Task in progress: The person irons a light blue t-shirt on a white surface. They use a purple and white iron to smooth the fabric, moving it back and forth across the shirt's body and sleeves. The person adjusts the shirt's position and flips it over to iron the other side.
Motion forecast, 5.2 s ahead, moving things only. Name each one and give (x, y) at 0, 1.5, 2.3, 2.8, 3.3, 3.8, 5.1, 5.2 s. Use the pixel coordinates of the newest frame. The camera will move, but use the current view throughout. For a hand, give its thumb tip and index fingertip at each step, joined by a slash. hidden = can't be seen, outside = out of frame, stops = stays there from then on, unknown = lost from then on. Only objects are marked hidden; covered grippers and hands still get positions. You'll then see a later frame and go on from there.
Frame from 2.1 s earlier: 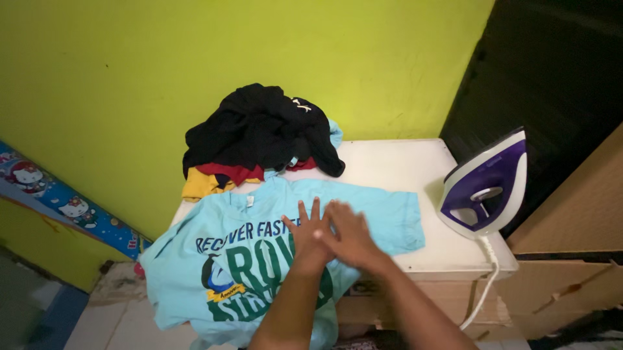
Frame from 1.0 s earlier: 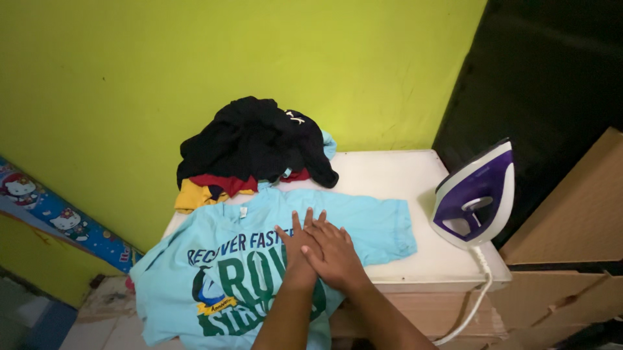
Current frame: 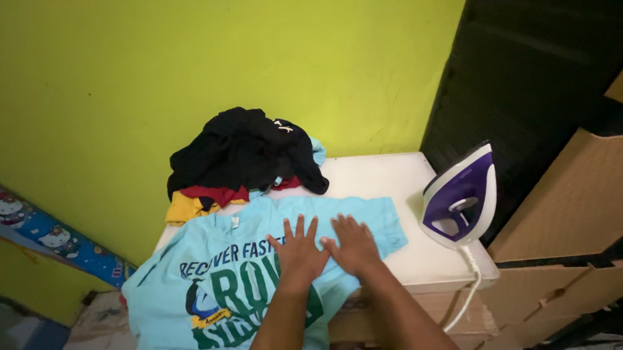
purple and white iron: (460, 199) (460, 199) (460, 199) (444, 187) (358, 224) (354, 232) (364, 233) (364, 233)
left hand: (329, 241)/(314, 216) (341, 257)/(318, 224) (331, 251)/(311, 227) (319, 250)/(306, 229) (320, 250)/(311, 227) stops
right hand: (324, 242)/(335, 219) (368, 245)/(373, 223) (466, 223)/(505, 218) (455, 188)/(463, 199) (340, 203)/(365, 201) (330, 214)/(352, 208) (474, 285)/(481, 284) (480, 284)/(487, 283)

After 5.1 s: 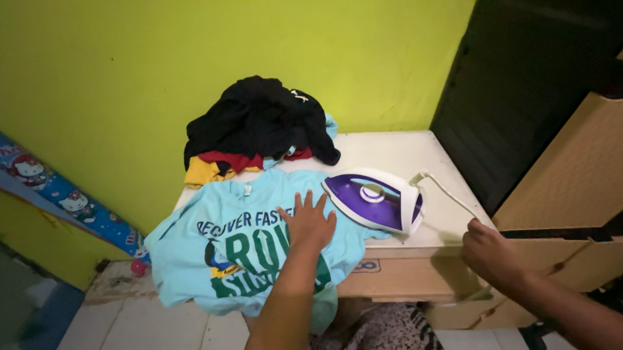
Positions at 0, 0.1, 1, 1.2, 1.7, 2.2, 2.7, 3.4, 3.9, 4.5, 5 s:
purple and white iron: (375, 200) (375, 200) (370, 197) (369, 198) (366, 198) (369, 192) (363, 191) (363, 187) stops
left hand: (332, 214)/(324, 193) (332, 213)/(324, 192) (331, 211)/(323, 191) (332, 211)/(322, 191) (324, 194)/(319, 173) (325, 198)/(314, 178) stops
right hand: (478, 251)/(484, 251) (484, 251)/(490, 250) (342, 183)/(361, 170) (346, 180)/(366, 177) (339, 183)/(361, 179) (342, 180)/(364, 176) (338, 178)/(360, 172) (337, 176)/(358, 170) (338, 174)/(358, 168) stops

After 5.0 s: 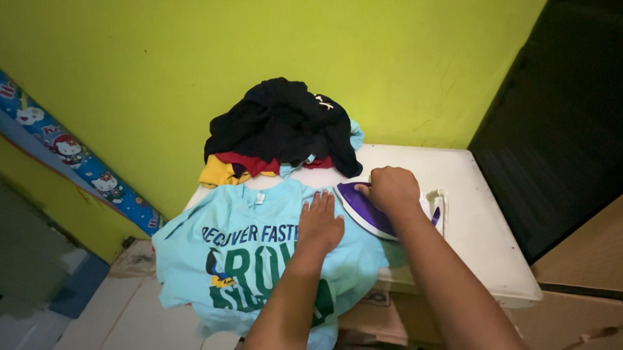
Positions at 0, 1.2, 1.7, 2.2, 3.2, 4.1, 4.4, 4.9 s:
purple and white iron: (383, 207) (399, 236) (403, 232) (401, 210) (407, 231) (428, 211) (430, 208) (395, 226)
right hand: (355, 190)/(378, 187) (373, 222)/(400, 218) (377, 216)/(405, 213) (378, 187)/(402, 191) (383, 210)/(410, 210) (407, 190)/(432, 197) (412, 183)/(434, 190) (372, 204)/(401, 206)

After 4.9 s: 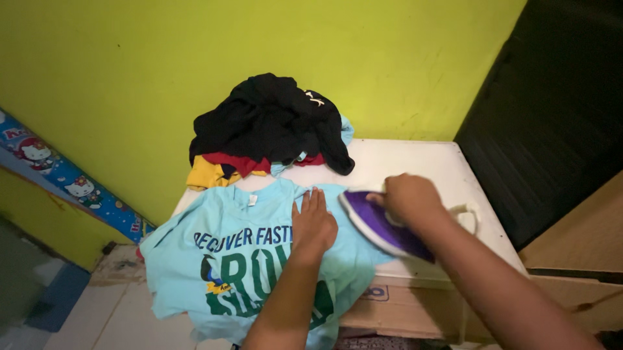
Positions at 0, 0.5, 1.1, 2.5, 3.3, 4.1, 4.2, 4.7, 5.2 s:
purple and white iron: (391, 221) (371, 212) (379, 219) (375, 214) (378, 220) (364, 205) (370, 211) (373, 217) (364, 203)
right hand: (368, 200)/(395, 200) (345, 193)/(368, 191) (354, 201)/(378, 200) (349, 195)/(375, 195) (352, 204)/(379, 203) (340, 186)/(363, 185) (345, 192)/(368, 192) (348, 198)/(374, 198) (338, 184)/(361, 185)

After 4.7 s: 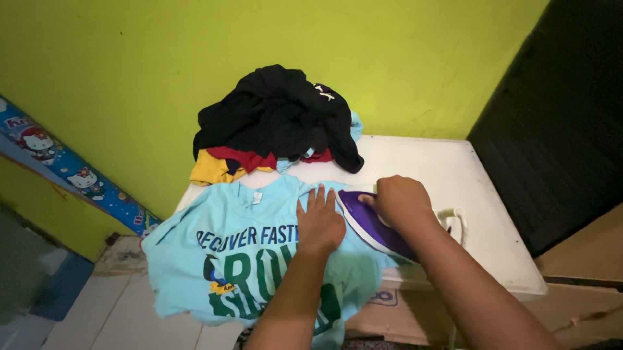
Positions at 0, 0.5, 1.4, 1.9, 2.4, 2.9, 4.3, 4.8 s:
purple and white iron: (386, 221) (376, 205) (377, 207) (381, 212) (387, 220) (372, 201) (376, 203) (391, 223)
right hand: (360, 201)/(387, 201) (350, 185)/(374, 186) (352, 186)/(376, 187) (354, 192)/(379, 192) (360, 200)/(386, 200) (345, 181)/(370, 181) (349, 182)/(373, 183) (362, 203)/(390, 202)

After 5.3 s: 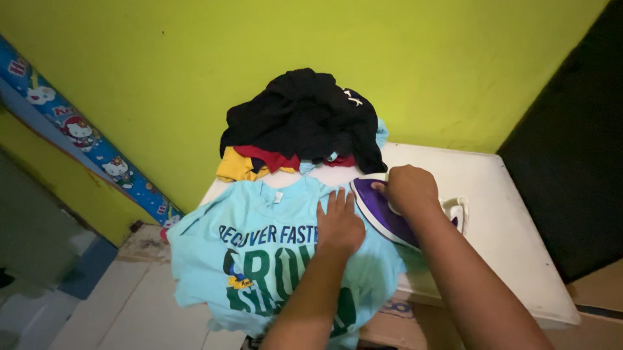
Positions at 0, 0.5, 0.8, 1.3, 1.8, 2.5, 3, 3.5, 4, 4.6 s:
purple and white iron: (397, 210) (446, 233) (472, 244) (482, 249) (454, 233) (365, 206) (382, 202) (387, 204) (387, 205) (377, 195)
light blue printed t-shirt: (281, 257) (281, 257) (294, 255) (294, 252) stops
left hand: (356, 216)/(349, 191) (359, 217)/(354, 192) (384, 217)/(376, 186) (306, 220)/(300, 196) (315, 224)/(301, 196) (313, 222)/(298, 193) (316, 223)/(300, 195) (316, 224)/(301, 195) (343, 206)/(336, 181) (351, 211)/(334, 185)
right hand: (373, 187)/(397, 190) (419, 207)/(447, 213) (445, 215)/(473, 223) (458, 218)/(485, 226) (427, 204)/(457, 210) (340, 189)/(365, 186) (357, 184)/(381, 183) (364, 186)/(388, 184) (362, 188)/(386, 185) (356, 176)/(379, 176)

